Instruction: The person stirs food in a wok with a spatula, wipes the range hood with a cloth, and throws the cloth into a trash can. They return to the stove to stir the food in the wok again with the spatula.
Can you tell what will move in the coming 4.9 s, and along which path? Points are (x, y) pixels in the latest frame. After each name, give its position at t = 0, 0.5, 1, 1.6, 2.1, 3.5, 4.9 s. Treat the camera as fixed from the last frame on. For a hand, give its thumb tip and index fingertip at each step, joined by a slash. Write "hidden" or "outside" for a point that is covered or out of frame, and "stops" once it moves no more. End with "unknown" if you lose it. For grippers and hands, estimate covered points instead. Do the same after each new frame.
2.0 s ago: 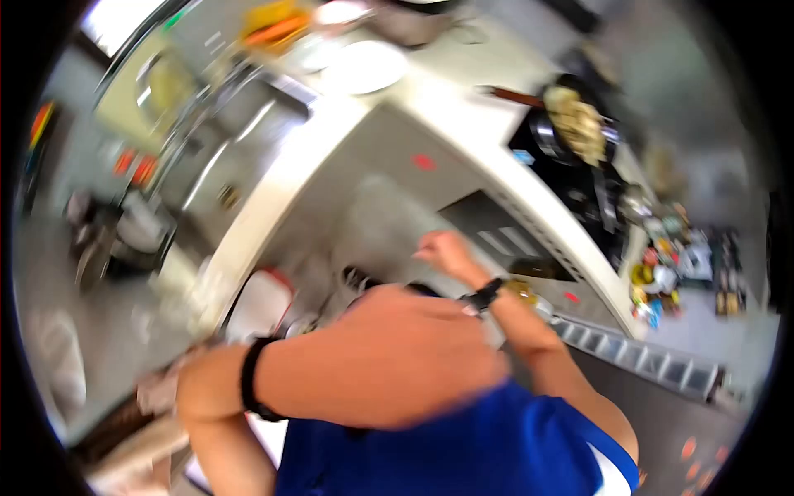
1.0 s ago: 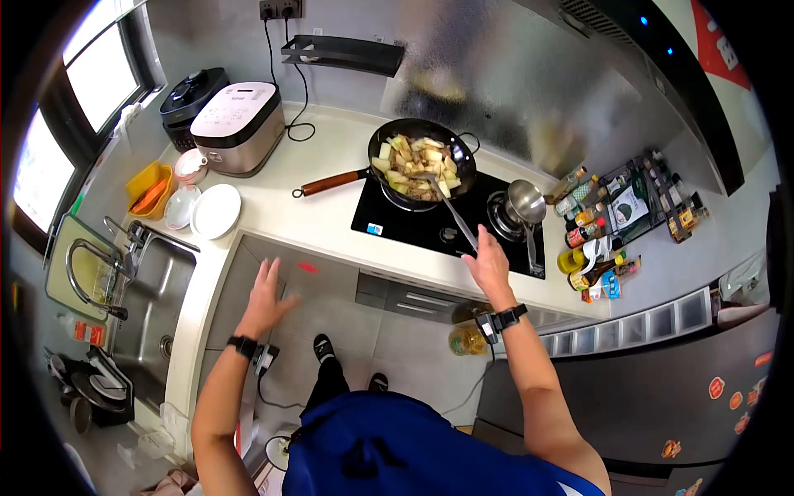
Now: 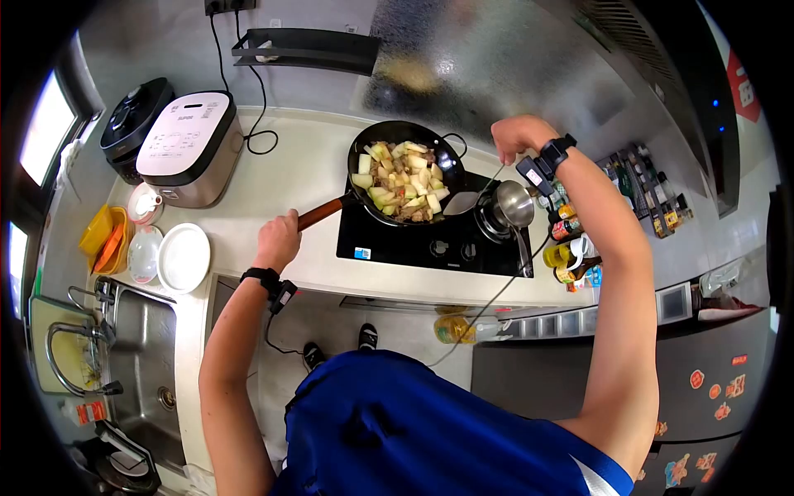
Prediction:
metal spatula: (481, 190) (449, 171) (410, 179) (456, 131) (524, 115) (512, 119) (422, 134)
right hand: (510, 162)/(507, 155) (486, 181)/(483, 177) (435, 202)/(430, 198) (500, 174)/(493, 175) (496, 154)/(493, 152) (502, 152)/(502, 147) (495, 191)/(497, 187)

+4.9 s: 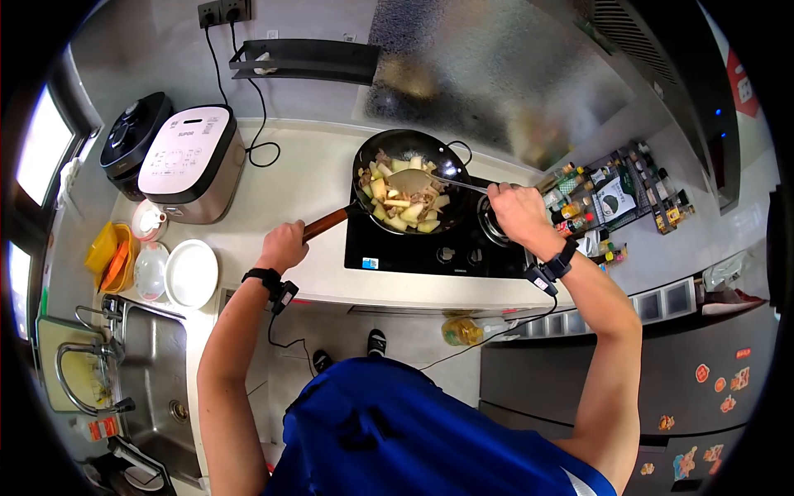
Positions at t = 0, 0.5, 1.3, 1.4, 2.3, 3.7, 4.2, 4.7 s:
metal spatula: (447, 181) (413, 193) (486, 181) (485, 182) (465, 159) (403, 133) (452, 142) (478, 190)
right hand: (500, 200)/(501, 196) (438, 206)/(442, 210) (510, 156)/(506, 153) (509, 156)/(507, 154) (507, 169)/(518, 170) (450, 127)/(449, 126) (508, 144)/(508, 142) (500, 164)/(503, 158)

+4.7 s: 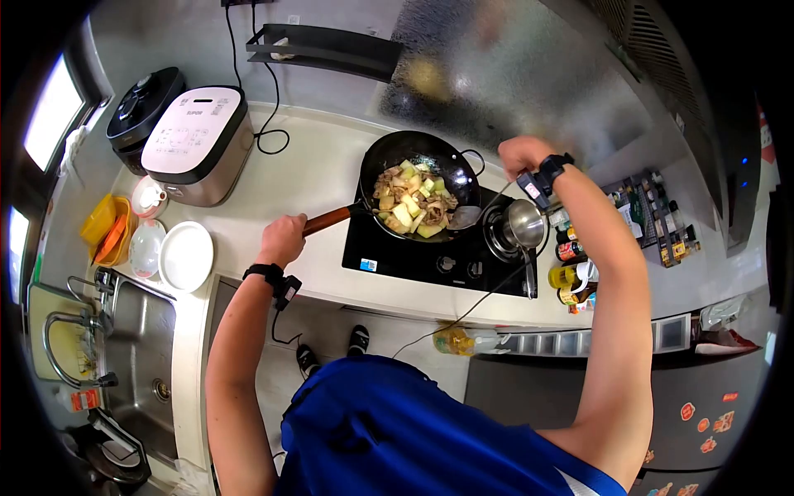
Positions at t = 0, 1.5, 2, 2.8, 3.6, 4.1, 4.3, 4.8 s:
metal spatula: (489, 203) (482, 211) (434, 215) (476, 203) (455, 197) (462, 188) (469, 190) (448, 216)
right hand: (514, 180)/(518, 173) (515, 191)/(513, 177) (452, 224)/(452, 221) (523, 198)/(523, 203) (472, 211)/(480, 210) (497, 212)/(504, 213) (513, 219)/(515, 217) (484, 234)/(487, 233)

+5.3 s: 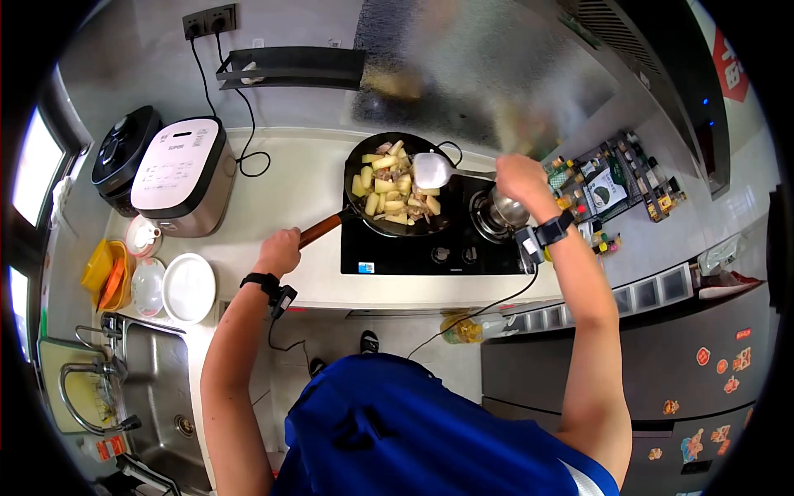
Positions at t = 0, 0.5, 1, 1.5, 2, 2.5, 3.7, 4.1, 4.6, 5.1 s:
metal spatula: (465, 174) (459, 170) (436, 166) (411, 128) (432, 153) (474, 174) (444, 182) (431, 205) (430, 189) (433, 183)
right hand: (509, 175)/(507, 175) (483, 156)/(481, 154) (479, 173)/(484, 175) (445, 118)/(448, 120) (485, 140)/(485, 138) (497, 145)/(497, 145) (484, 197)/(494, 199) (481, 224)/(483, 220) (465, 198)/(467, 201) (473, 200)/(473, 202)

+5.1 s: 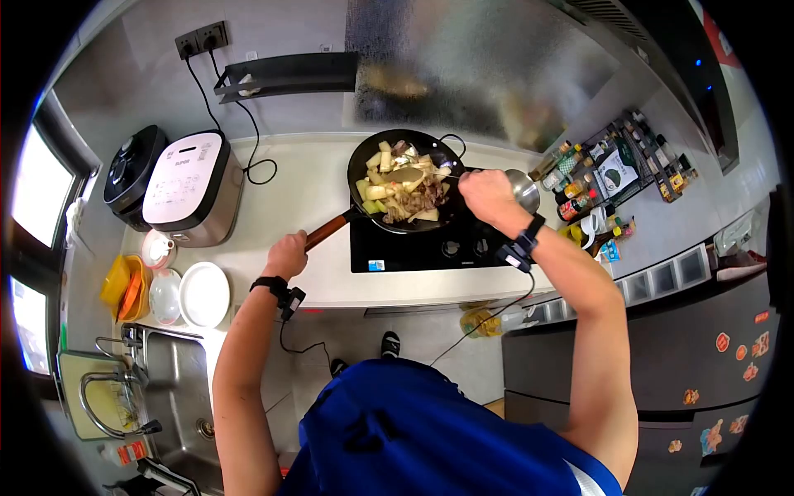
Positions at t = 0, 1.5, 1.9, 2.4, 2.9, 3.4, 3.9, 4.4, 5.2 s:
metal spatula: (433, 176) (445, 171) (454, 154) (418, 130) (433, 137) (466, 167) (432, 172) (442, 171) (418, 209)
right hand: (474, 191)/(474, 192) (471, 176)/(478, 171) (500, 160)/(500, 159) (450, 113)/(451, 114) (480, 118)/(482, 118) (490, 143)/(491, 143) (457, 177)/(463, 174) (484, 177)/(493, 178) (458, 215)/(464, 218)

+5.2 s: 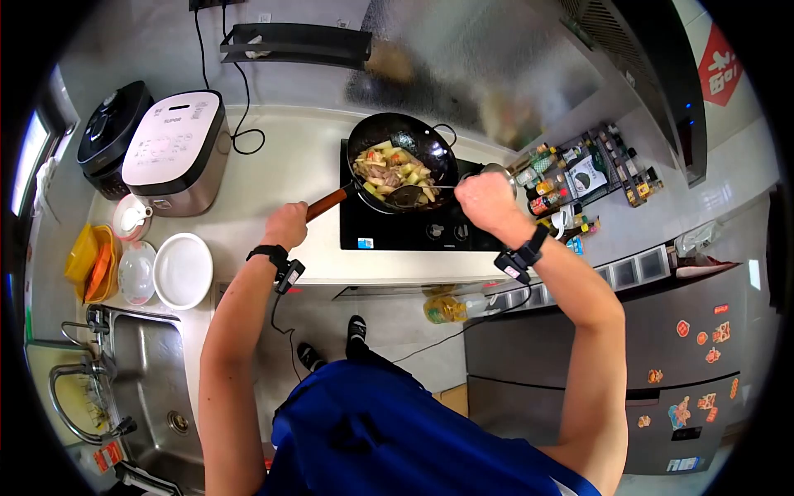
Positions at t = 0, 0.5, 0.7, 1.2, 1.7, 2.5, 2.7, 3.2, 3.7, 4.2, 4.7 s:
metal spatula: (431, 187) (439, 159) (443, 128) (442, 170) (448, 160) (460, 173) (466, 180) (449, 183) (442, 197) (449, 207) (449, 207)
left hand: (297, 221)/(300, 215) (296, 222)/(298, 216) (297, 222)/(298, 216) (298, 223)/(299, 216) (315, 224)/(303, 212) (317, 223)/(307, 211) (315, 223)/(306, 209) (315, 227)/(303, 197) (313, 249)/(301, 208) (318, 314)/(315, 316) (364, 345)/(373, 334)
right hand: (469, 196)/(472, 199) (474, 163)/(475, 166) (476, 144)/(476, 146) (475, 184)/(477, 187) (480, 181)/(481, 180) (492, 189)/(492, 192) (502, 191)/(502, 196) (478, 204)/(463, 192) (468, 227)/(474, 204) (373, 306)/(366, 294) (353, 311)/(348, 303)

